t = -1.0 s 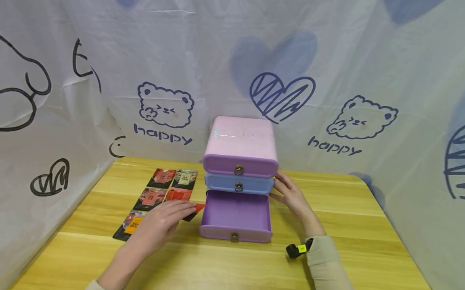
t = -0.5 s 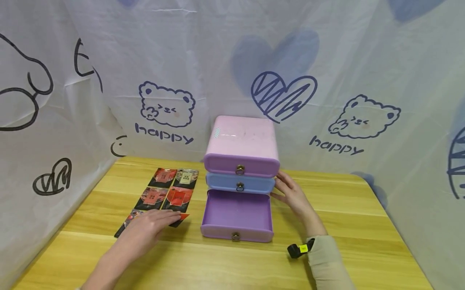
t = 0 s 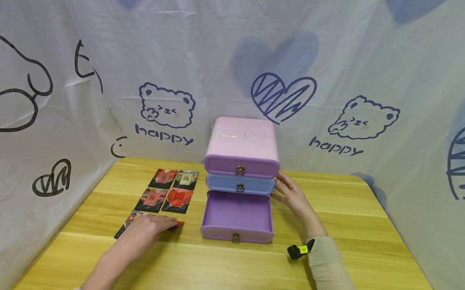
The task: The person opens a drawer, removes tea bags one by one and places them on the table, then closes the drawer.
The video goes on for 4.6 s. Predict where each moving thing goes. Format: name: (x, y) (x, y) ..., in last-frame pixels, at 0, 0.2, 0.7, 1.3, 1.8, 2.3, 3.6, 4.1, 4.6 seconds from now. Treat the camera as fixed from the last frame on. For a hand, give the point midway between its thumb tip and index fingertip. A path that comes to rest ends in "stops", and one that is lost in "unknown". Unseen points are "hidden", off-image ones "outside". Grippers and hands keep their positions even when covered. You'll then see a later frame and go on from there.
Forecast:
left hand: (172, 221) (171, 222) (171, 227) (169, 230) (170, 231) (177, 220) (242, 238) (246, 246) (244, 245)

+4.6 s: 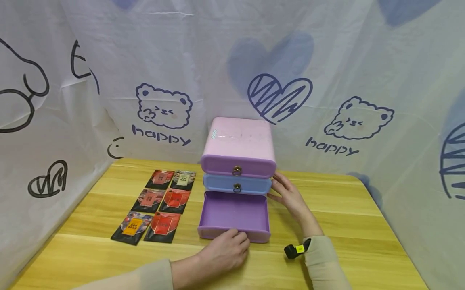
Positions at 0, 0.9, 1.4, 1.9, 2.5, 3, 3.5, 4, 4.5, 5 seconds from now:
purple plastic drawer: (234, 219) (234, 220) (234, 220) (234, 220) (234, 217) (234, 214) (235, 210) (235, 207) (235, 204) (235, 201)
left hand: (241, 245) (237, 244) (235, 241) (233, 239) (233, 236) (233, 228) (234, 220) (234, 213) (236, 208) (237, 203)

